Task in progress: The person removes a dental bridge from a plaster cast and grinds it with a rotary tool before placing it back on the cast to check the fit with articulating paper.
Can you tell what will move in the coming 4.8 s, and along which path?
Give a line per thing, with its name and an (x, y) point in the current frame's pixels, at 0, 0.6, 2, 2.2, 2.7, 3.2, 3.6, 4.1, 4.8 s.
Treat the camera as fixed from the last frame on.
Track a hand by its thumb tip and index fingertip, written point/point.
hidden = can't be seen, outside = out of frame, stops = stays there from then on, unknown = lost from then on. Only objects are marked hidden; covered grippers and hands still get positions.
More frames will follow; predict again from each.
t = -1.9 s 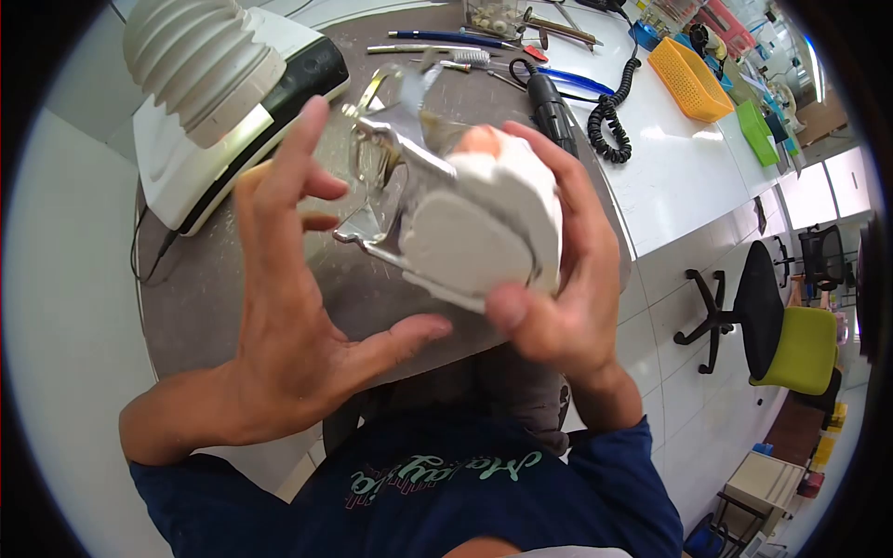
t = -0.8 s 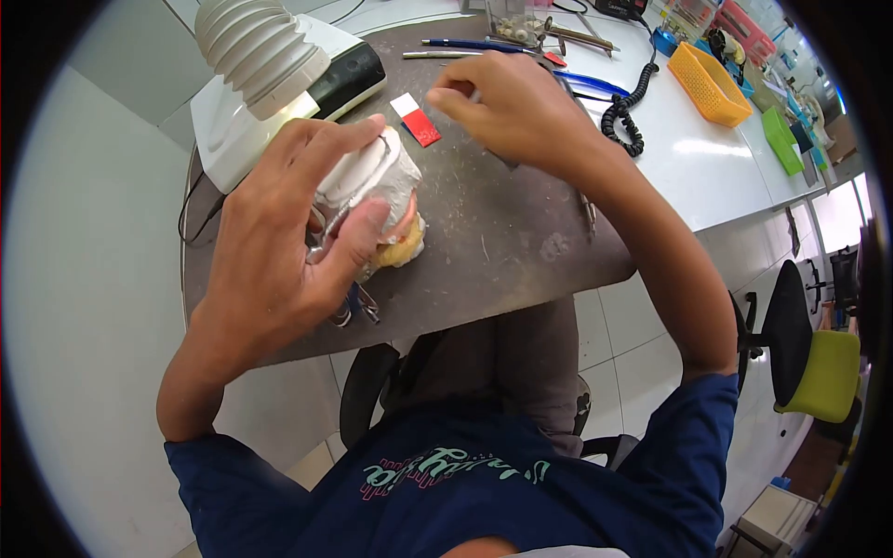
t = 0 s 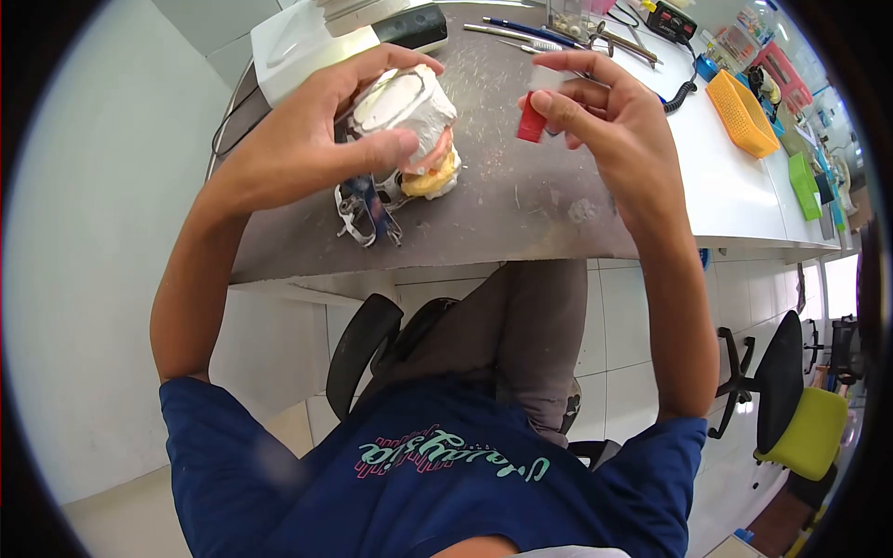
plaster dental casts on metal articulator: (399, 146) (402, 142) (399, 141) (402, 140) (397, 138) (402, 139) (402, 140) (416, 122) (437, 118)
red articulating paper strip: (536, 109) (498, 164) (445, 145) (448, 145) (441, 151) (447, 149) (444, 145) (444, 89) (466, 95)
dental bridge: hidden hidden hidden hidden hidden hidden hidden (447, 119) (466, 121)
left hand: (413, 143)/(434, 77) (409, 133)/(400, 67) (407, 130)/(412, 83) (411, 132)/(419, 83) (400, 132)/(406, 81) (417, 130)/(418, 84) (429, 117)/(422, 88) (385, 78)/(411, 67) (438, 58)/(429, 40)
right hand: (534, 101)/(535, 83) (536, 165)/(539, 156) (483, 132)/(482, 121) (476, 136)/(475, 123) (475, 141)/(472, 135) (475, 147)/(471, 108) (439, 207)/(475, 147) (466, 145)/(473, 113) (450, 169)/(483, 95)

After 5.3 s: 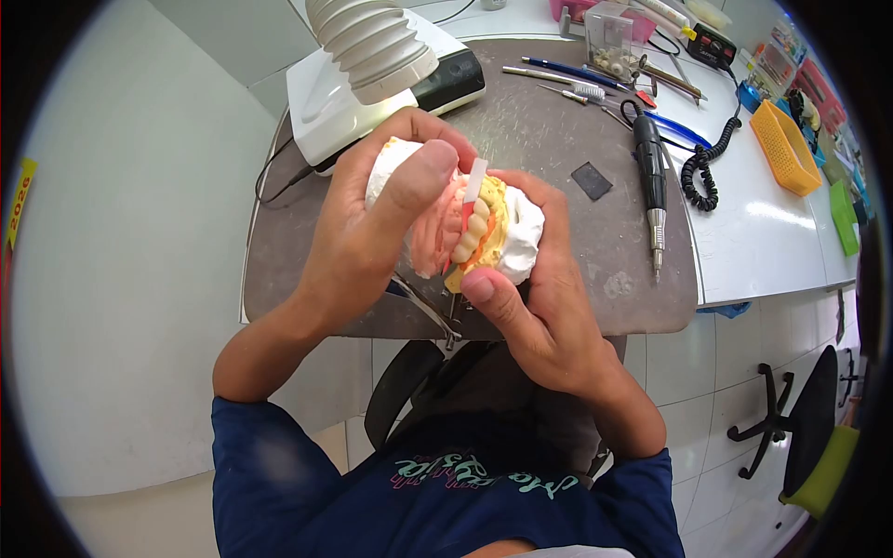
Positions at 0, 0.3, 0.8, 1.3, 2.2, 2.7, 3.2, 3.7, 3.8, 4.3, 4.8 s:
plaster dental casts on metal articulator: (451, 223) (451, 218) (450, 218) (447, 219) (465, 218) (505, 163) (514, 165) (532, 177) (534, 179) (532, 155) (498, 143)
red articulating paper strip: (470, 198) (473, 192) (465, 190) (460, 192) (476, 198) (547, 164) (593, 139) (590, 126) stops
dental bridge: (473, 230) (477, 221) (481, 224) (478, 226) (484, 223) (521, 204) (556, 187) (568, 212) (564, 221) (596, 206) (648, 224)
left hand: (431, 140)/(459, 145) (467, 192)/(452, 134) (473, 209)/(455, 144) (465, 204)/(451, 142) (465, 142)/(466, 156) (532, 93)/(511, 102) (527, 102)/(519, 94) (564, 144)/(557, 98) (564, 150)/(563, 99) (558, 142)/(554, 95) (589, 239)/(605, 174)
right hand: (459, 284)/(506, 172) (471, 267)/(506, 169) (475, 269)/(506, 175) (475, 270)/(497, 175) (467, 259)/(508, 174) (577, 197)/(597, 119) (631, 130)/(612, 101) (595, 219)/(578, 190) (593, 222)/(575, 195) (612, 225)/(616, 200) (639, 244)/(666, 230)

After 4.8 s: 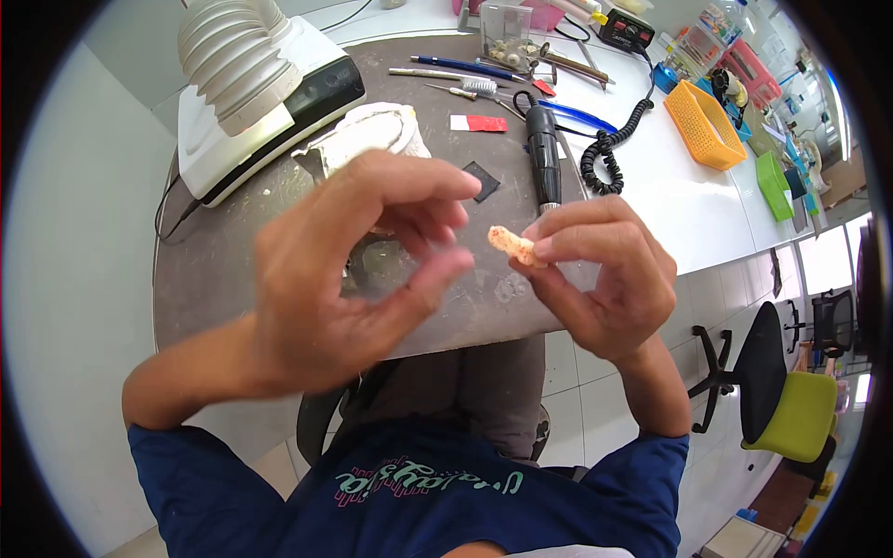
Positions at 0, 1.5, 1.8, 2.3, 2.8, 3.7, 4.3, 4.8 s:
dental bridge: (512, 246) (390, 252) (381, 247) (396, 256) stops
black rotary handpiece: (546, 167) (522, 306) (473, 336) (468, 340) (479, 335) (478, 335) stops
left hand: (450, 265)/(460, 194) (403, 254)/(441, 239) (402, 242)/(440, 232) (410, 254)/(438, 242) (412, 245)/(439, 243) (410, 249)/(439, 245) stops
right hand: (518, 257)/(544, 241) (474, 270)/(500, 227) (434, 294)/(475, 266) (434, 314)/(480, 288) (426, 326)/(477, 292) (425, 323)/(477, 289) (421, 327)/(468, 291) (420, 328)/(465, 290)

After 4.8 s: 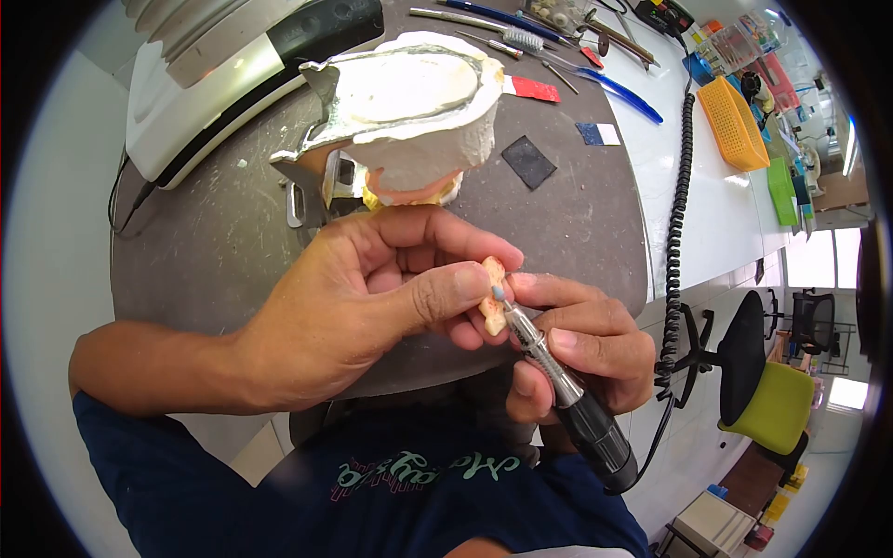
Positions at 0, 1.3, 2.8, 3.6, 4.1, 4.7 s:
right hand: (485, 372)/(559, 336) (493, 375)/(570, 342) (487, 379)/(559, 339) (493, 382)/(565, 343) (491, 378)/(564, 339) (513, 373)/(583, 338)

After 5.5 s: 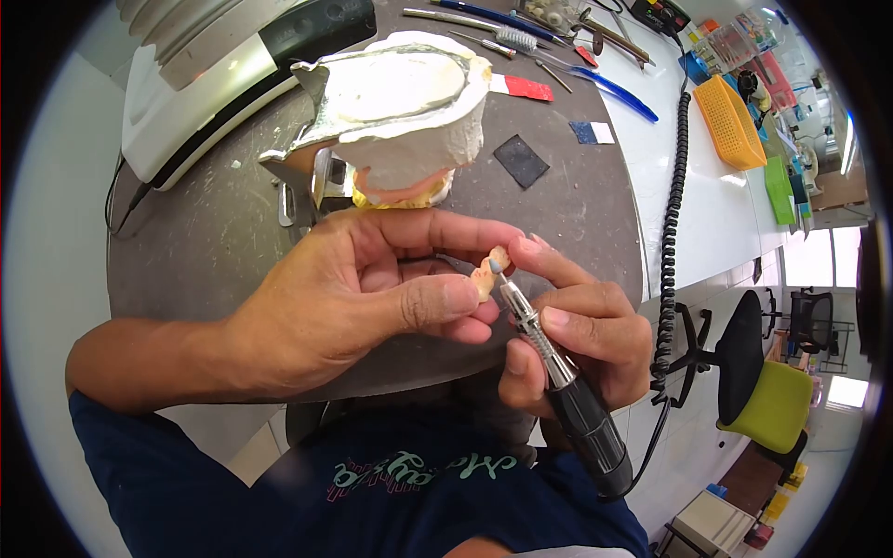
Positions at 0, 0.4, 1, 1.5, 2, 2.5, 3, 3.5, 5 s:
left hand: (477, 295)/(507, 237) (479, 293)/(507, 238) (480, 291)/(505, 240) (478, 288)/(504, 237) (487, 296)/(505, 234) (489, 297)/(500, 230) (489, 299)/(499, 232) (489, 297)/(500, 230) (505, 303)/(499, 229)
right hand: (486, 340)/(550, 319) (484, 339)/(544, 321) (485, 337)/(542, 318) (485, 339)/(544, 316) (494, 342)/(556, 313) (488, 349)/(544, 318) (496, 349)/(545, 318) (492, 349)/(544, 321) (498, 378)/(557, 318)

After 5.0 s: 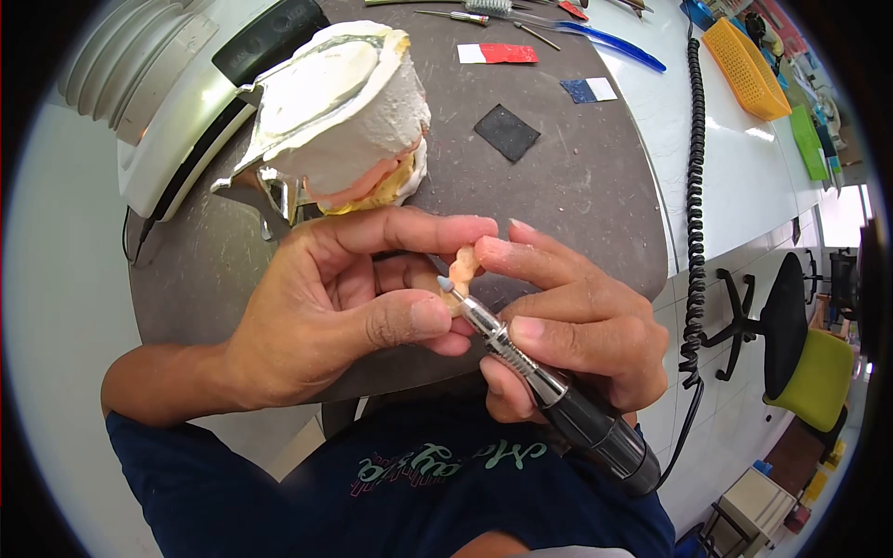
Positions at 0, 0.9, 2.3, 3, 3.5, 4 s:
right hand: (473, 384)/(529, 317) (476, 367)/(525, 314) (468, 335)/(530, 307) (467, 341)/(527, 306) (468, 330)/(522, 306) (476, 334)/(542, 308)

